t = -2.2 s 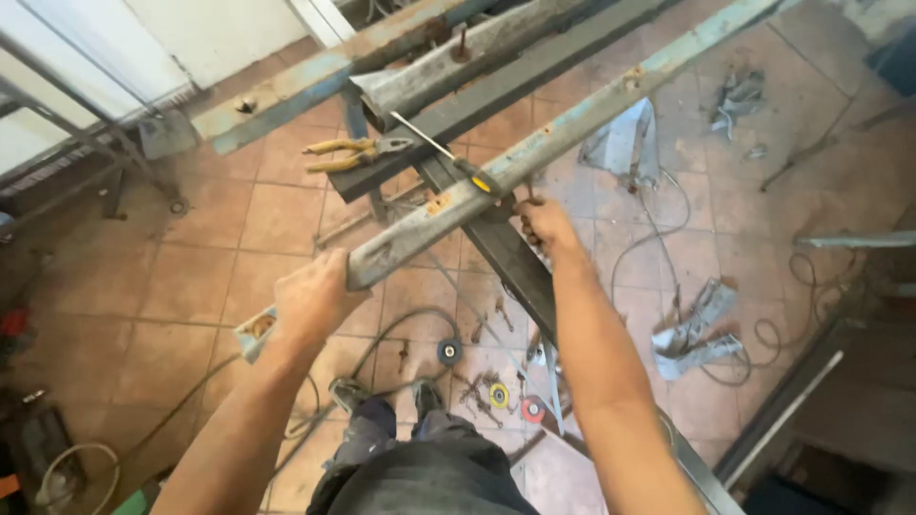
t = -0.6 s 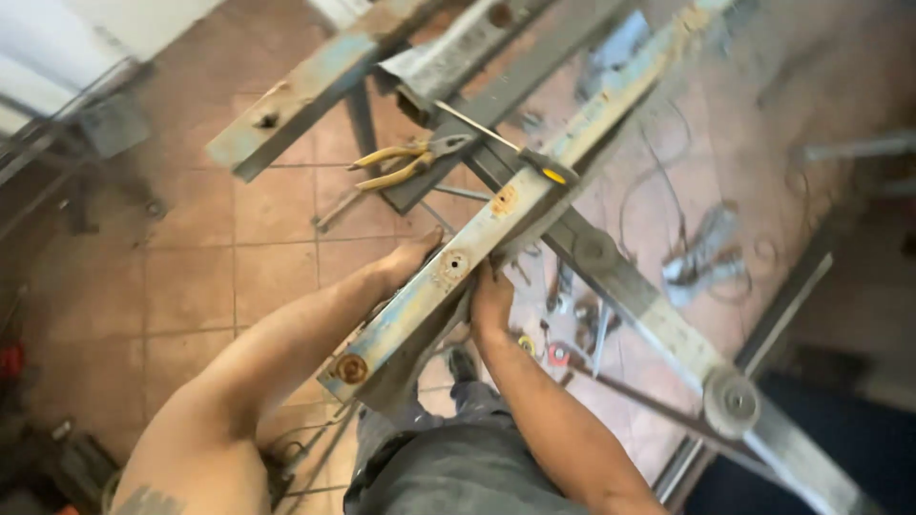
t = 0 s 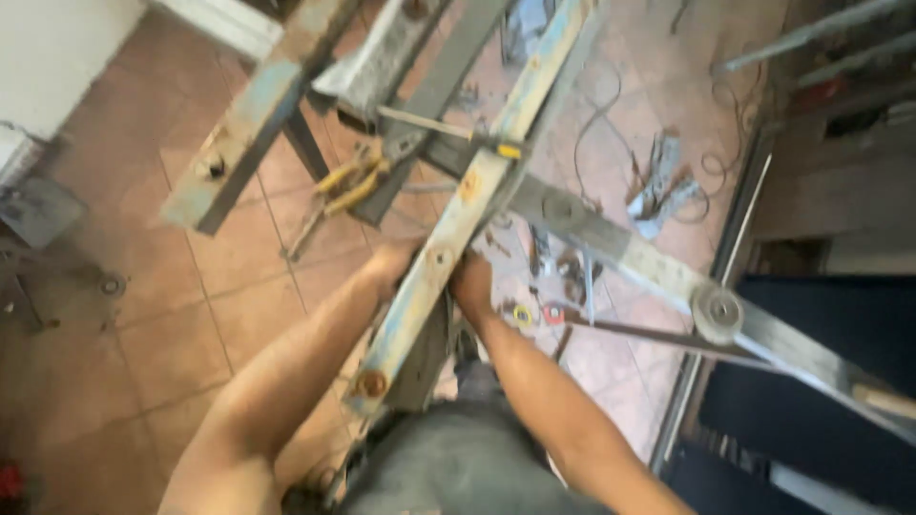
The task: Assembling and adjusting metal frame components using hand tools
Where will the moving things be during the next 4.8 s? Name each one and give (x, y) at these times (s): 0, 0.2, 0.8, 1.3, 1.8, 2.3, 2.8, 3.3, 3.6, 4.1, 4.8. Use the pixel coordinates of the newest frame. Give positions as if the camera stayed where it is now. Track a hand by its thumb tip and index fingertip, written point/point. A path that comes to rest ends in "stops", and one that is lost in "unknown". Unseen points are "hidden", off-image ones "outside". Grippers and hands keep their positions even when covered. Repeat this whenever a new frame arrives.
rusty pale blue metal beam with sheet flap: (484, 169) (482, 181) (482, 211) (476, 215) (459, 255) stops
long rusty bolt: hidden hidden hidden hidden (530, 353) (592, 400) (597, 497) (574, 513) (609, 488) (667, 494) (601, 443)
left hand: (438, 235)/(431, 244) (439, 261)/(432, 253) (439, 248)/(442, 253) (405, 429)/(402, 406) (406, 439)/(439, 429) (542, 427)/(548, 433) (558, 494)/outside (499, 460)/(560, 447) (563, 458)/(611, 444) (667, 489)/(679, 461) (612, 457)/(613, 440)
right hand: (461, 263)/(461, 279) (457, 262)/(458, 278) (460, 271)/(464, 285) (470, 313)/(476, 315) (518, 332)/(518, 346) (588, 372)/(582, 387) (616, 480)/(610, 477) outside/(614, 514) (639, 490)/(628, 482) (676, 482)/(673, 483) (638, 463)/(623, 439)

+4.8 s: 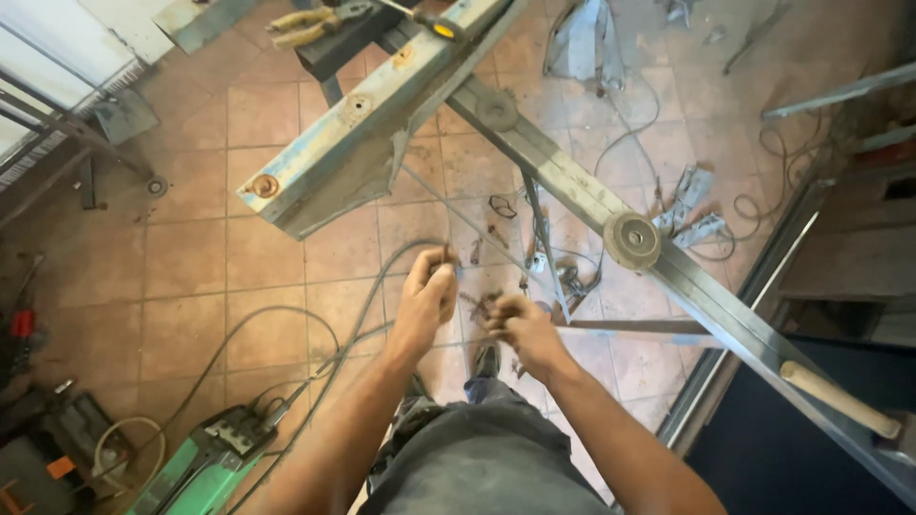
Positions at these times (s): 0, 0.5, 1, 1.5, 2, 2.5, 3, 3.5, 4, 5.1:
long rusty bolt: (474, 302) (483, 288) (491, 291) (494, 300) (490, 297) (504, 305) (499, 309) (509, 312) (514, 314) hidden
left hand: (449, 267)/(457, 255) (470, 303)/(472, 298) (473, 297)/(466, 299) (475, 304)/(463, 303) (482, 304)/(464, 301) (490, 313)/(475, 306) (492, 318)/(476, 311) (498, 320)/(481, 313) (497, 322)/(483, 316) (580, 267)/(572, 218)
right hand: (505, 330)/(496, 304) (516, 277)/(515, 261) (512, 294)/(514, 276) (510, 301)/(512, 293) (511, 356)/(516, 339) (520, 339)/(526, 325) (523, 315)/(538, 330) (538, 308)/(532, 311) (517, 332)/(526, 308) (568, 327)/(573, 318)

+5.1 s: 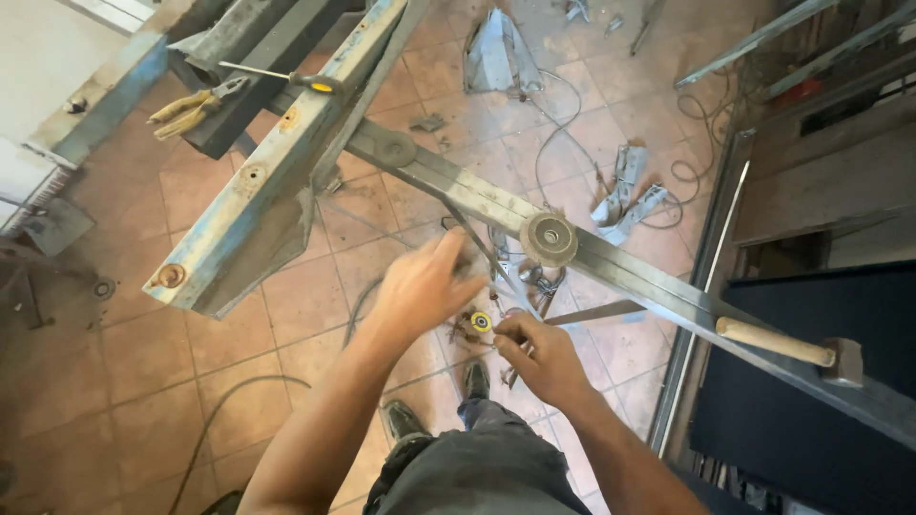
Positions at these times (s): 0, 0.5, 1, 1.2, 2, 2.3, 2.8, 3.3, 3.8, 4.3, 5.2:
black and yellow screwdriver: (293, 79) (293, 79) (293, 79) (293, 79) (209, 1) outside (213, 12) stops
left hand: (484, 284)/(467, 239) (490, 265)/(485, 247) (291, 147)/(283, 138) (234, 121)/(222, 103) (176, 20)/outside (168, 7)/outside (269, 120)/(267, 111) (332, 273)/(327, 262) (190, 274)/(157, 258) (181, 263)/(160, 247) (210, 285)/(217, 274)
right hand: (493, 343)/(498, 333) (528, 301)/(521, 303) (372, 171)/(369, 168) (298, 98)/(296, 83) (219, 9)/outside outside (276, 82)/(276, 84) (344, 255)/(342, 249) (301, 288)/(296, 283) (283, 257)/(302, 257) (226, 301)/(228, 300)

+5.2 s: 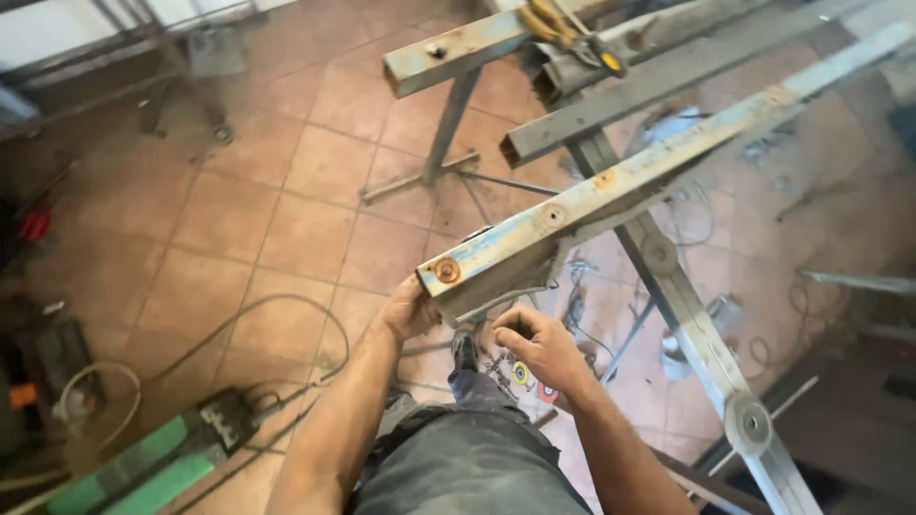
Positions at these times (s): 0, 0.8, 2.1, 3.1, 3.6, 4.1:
yellow-handled pliers: (555, 24) (555, 24) (396, 327) (422, 290) (449, 357) (503, 365)
left hand: (441, 278)/(449, 269) (413, 246)/(413, 240) (377, 351)/(379, 344) (426, 306)/(422, 295) (447, 357)/(448, 351) (433, 278)/(454, 276)
right hand: (497, 335)/(494, 332) (594, 71)/(603, 54) (506, 298)/(502, 290) (442, 334)/(445, 322) (428, 379)/(428, 370) (491, 409)/(481, 367)

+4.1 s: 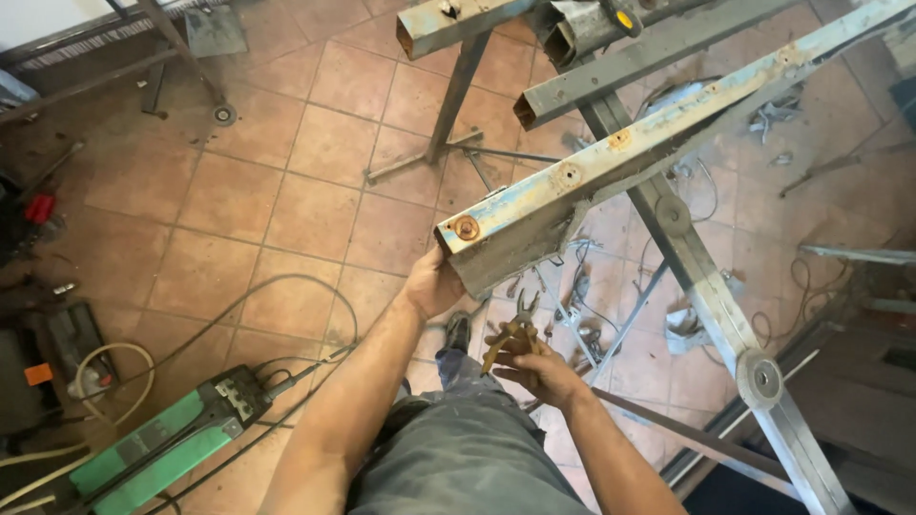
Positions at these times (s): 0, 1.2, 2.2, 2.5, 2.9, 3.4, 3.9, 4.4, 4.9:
yellow-handled pliers: (515, 329) (526, 340) (492, 276) (480, 276) (500, 272) (491, 277) (483, 275) (479, 275) (509, 287)
left hand: (451, 237)/(471, 235) (453, 242)/(455, 225) (454, 226)/(461, 220) (460, 221)/(467, 217) (462, 222)/(468, 220) (460, 216)/(467, 215) (458, 212)/(465, 213) (451, 218)/(457, 222) (402, 234)/(409, 227)
right hand: (510, 364)/(498, 325) (527, 379)/(490, 332) (505, 312)/(464, 280) (493, 308)/(454, 279) (517, 275)/(497, 275) (492, 300)/(472, 285) (485, 302)/(462, 292) (484, 316)/(453, 284) (534, 313)/(515, 292)

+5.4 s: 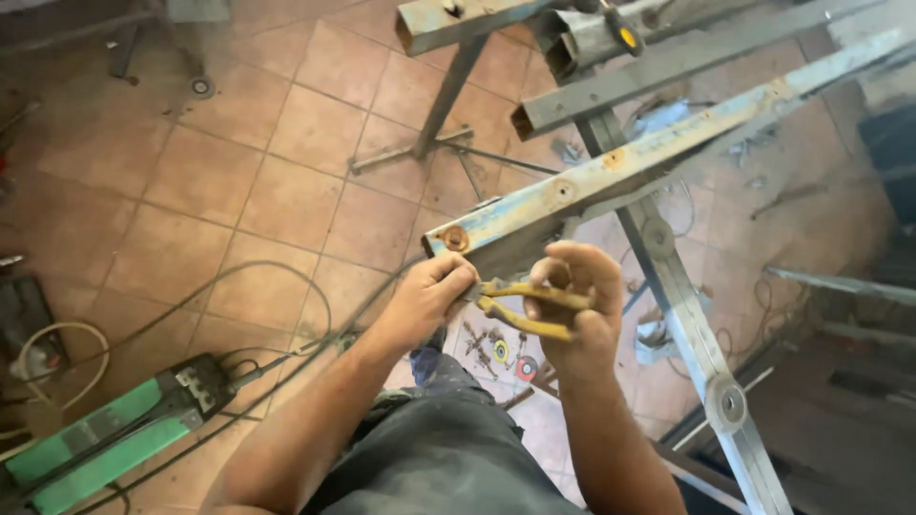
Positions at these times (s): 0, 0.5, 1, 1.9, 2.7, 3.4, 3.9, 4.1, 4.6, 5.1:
yellow-handled pliers: (522, 302) (499, 232) (468, 241) (453, 237) (444, 259) (358, 255) outside outside outside outside
left hand: (473, 269)/(476, 280) (418, 239)/(429, 246) (439, 237)/(451, 246) (445, 247)/(457, 258) (449, 237)/(461, 249) (302, 257)/(334, 255) outside outside outside outside
right hand: (590, 320)/(578, 253) (509, 247)/(588, 168) (473, 250)/(529, 180) (469, 228)/(456, 192) (445, 268)/(421, 255) (362, 255)/(364, 250) outside outside outside outside

